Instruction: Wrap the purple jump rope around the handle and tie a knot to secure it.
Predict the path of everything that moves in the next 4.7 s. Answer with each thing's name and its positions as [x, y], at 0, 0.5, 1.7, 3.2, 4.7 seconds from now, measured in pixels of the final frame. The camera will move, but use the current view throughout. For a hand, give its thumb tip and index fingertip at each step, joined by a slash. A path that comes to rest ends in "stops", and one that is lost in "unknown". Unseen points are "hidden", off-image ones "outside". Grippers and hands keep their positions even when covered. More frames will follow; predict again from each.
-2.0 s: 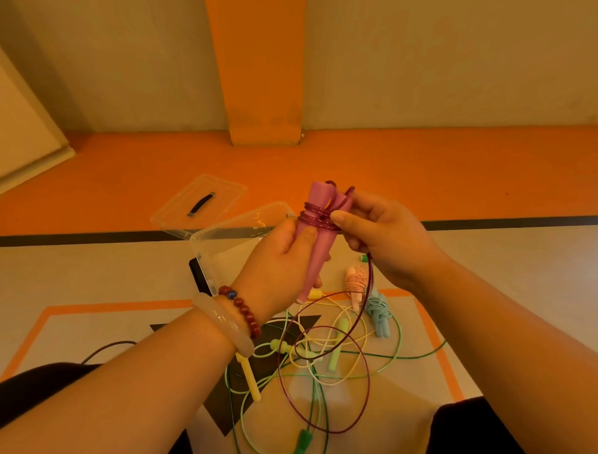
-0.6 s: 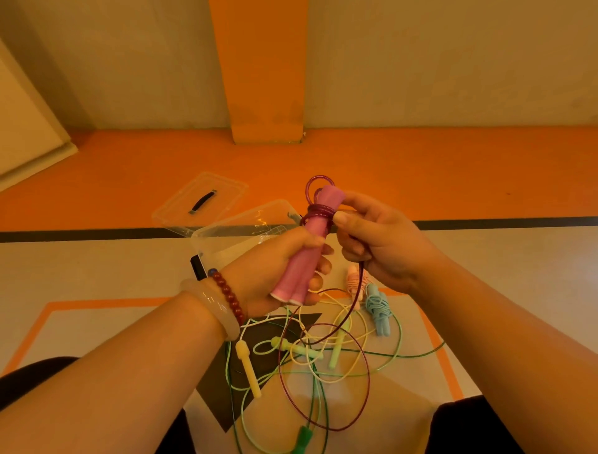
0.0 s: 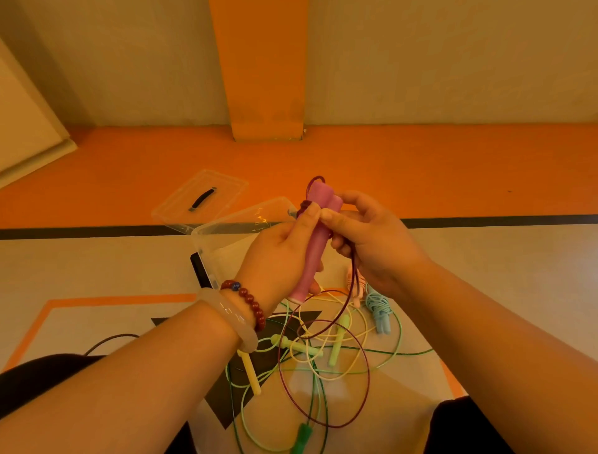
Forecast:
purple jump rope: [316, 229] [311, 228] [308, 222] [306, 235] [299, 237]
left hand: [314, 201]/[325, 244] [300, 195]/[330, 243] [312, 212]/[326, 212] [304, 199]/[322, 211] [292, 177]/[322, 193]
right hand: [318, 212]/[321, 199] [328, 215]/[321, 195] [335, 210]/[328, 187] [307, 225]/[316, 215] [303, 237]/[311, 213]

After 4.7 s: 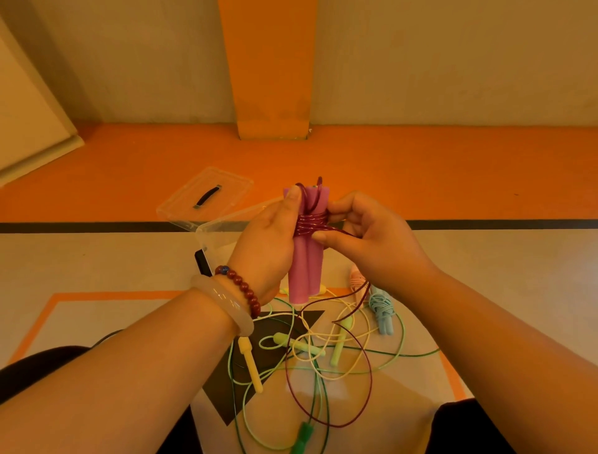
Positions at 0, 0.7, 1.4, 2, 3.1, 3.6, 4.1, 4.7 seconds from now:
purple jump rope: [307, 235] [314, 228] [314, 229] [317, 218] [327, 212] [323, 223] [321, 222] [313, 216]
left hand: [302, 175]/[331, 192] [310, 200]/[323, 200] [346, 215]/[333, 203] [338, 198]/[328, 208] [333, 211]/[346, 207] [313, 188]/[338, 213] [306, 183]/[335, 217] [349, 212]/[309, 188]
right hand: [311, 236]/[320, 212] [332, 217]/[325, 204] [333, 216]/[314, 205] [327, 207]/[323, 192] [335, 200]/[331, 205] [318, 213]/[320, 219] [341, 221]/[325, 215] [327, 210]/[324, 201]

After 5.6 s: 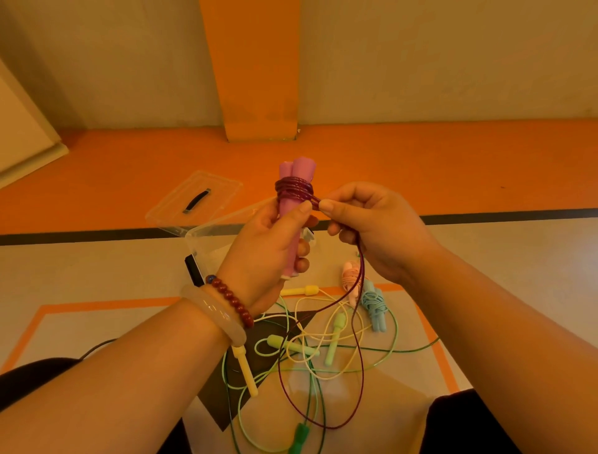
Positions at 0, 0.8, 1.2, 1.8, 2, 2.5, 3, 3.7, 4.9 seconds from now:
purple jump rope: [293, 206] [309, 207] [303, 209] [293, 203] [292, 203] [305, 209] [307, 208] [312, 209] [312, 214]
left hand: [310, 205]/[314, 200] [305, 202]/[318, 190] [300, 194]/[319, 189] [294, 193]/[298, 175] [293, 190]/[298, 178] [305, 187]/[331, 200] [294, 188]/[321, 203] [320, 237]/[289, 178] [314, 214]/[310, 176]
right hand: [318, 205]/[319, 205] [316, 206]/[312, 196] [305, 208]/[311, 184] [307, 212]/[298, 182] [309, 208]/[301, 182] [321, 211]/[323, 214] [309, 208]/[305, 203] [321, 213]/[317, 217] [311, 211]/[313, 209]

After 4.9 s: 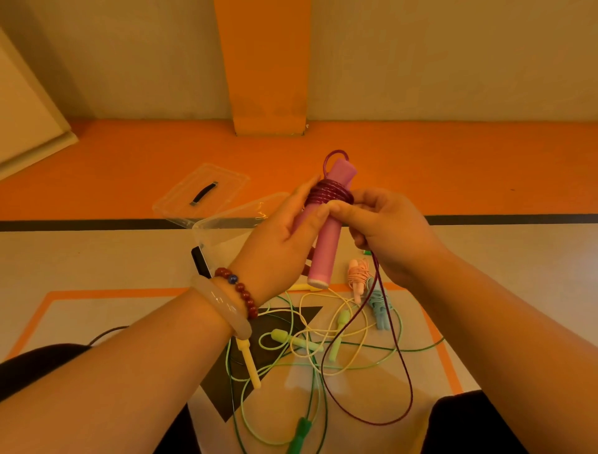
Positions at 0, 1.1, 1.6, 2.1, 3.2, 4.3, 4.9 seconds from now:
purple jump rope: [327, 208] [323, 203] [317, 202] [321, 204] [312, 198] [327, 203] [324, 205]
left hand: [331, 207]/[326, 169] [340, 231]/[340, 191] [330, 194]/[337, 201] [317, 185]/[346, 214] [320, 200]/[318, 178] [314, 186]/[317, 166] [346, 219]/[344, 190]
right hand: [327, 204]/[328, 203] [333, 207]/[337, 193] [336, 209]/[337, 221] [336, 205]/[324, 196] [330, 210]/[330, 199] [324, 208]/[317, 188] [324, 201]/[314, 193]

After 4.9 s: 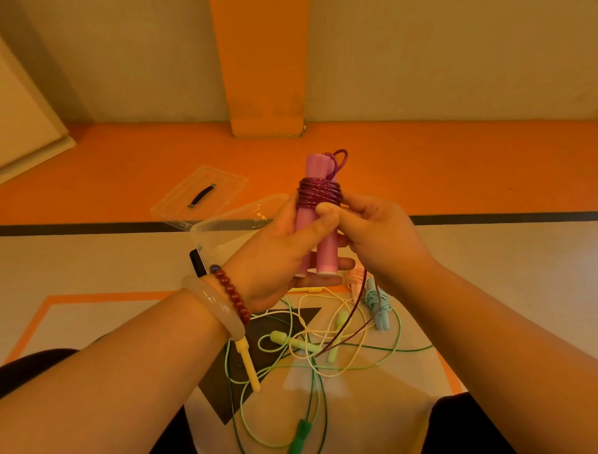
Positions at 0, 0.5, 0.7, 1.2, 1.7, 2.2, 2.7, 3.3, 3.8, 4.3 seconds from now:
purple jump rope: [319, 206] [314, 203] [314, 202] [313, 203] [312, 200] [319, 201] [319, 189] [325, 191] [306, 210] [306, 209]
left hand: [340, 220]/[339, 191] [337, 238]/[337, 206] [342, 204]/[334, 208] [310, 185]/[342, 203] [298, 180]/[288, 184] [324, 215]/[294, 166] [318, 197]/[331, 202] [321, 197]/[338, 206] [311, 190]/[315, 195] [292, 179]/[318, 200]
right hand: [318, 202]/[309, 195] [324, 209]/[308, 194] [322, 210]/[309, 189] [328, 207]/[318, 206] [320, 202]/[312, 187] [330, 202]/[318, 194] [335, 195]/[333, 182] [335, 199]/[323, 207] [308, 217]/[305, 209] [320, 215]/[325, 224]

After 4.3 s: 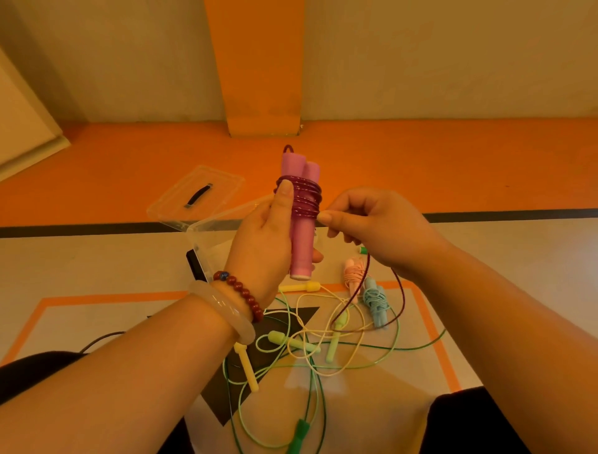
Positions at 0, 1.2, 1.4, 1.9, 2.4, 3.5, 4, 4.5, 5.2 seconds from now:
left hand: [287, 178]/[314, 199] [333, 206]/[326, 195] [326, 225]/[322, 198] [314, 212]/[315, 184] [322, 218]/[326, 196] [290, 181]/[309, 196] [284, 175]/[316, 192] [290, 183]/[312, 188] [307, 189]/[309, 189]
right hand: [316, 214]/[321, 223] [313, 209]/[322, 239] [311, 215]/[324, 242] [321, 211]/[325, 228] [319, 209]/[315, 236] [305, 217]/[299, 202] [317, 210]/[323, 223] [319, 206]/[316, 212] [306, 209]/[304, 218]

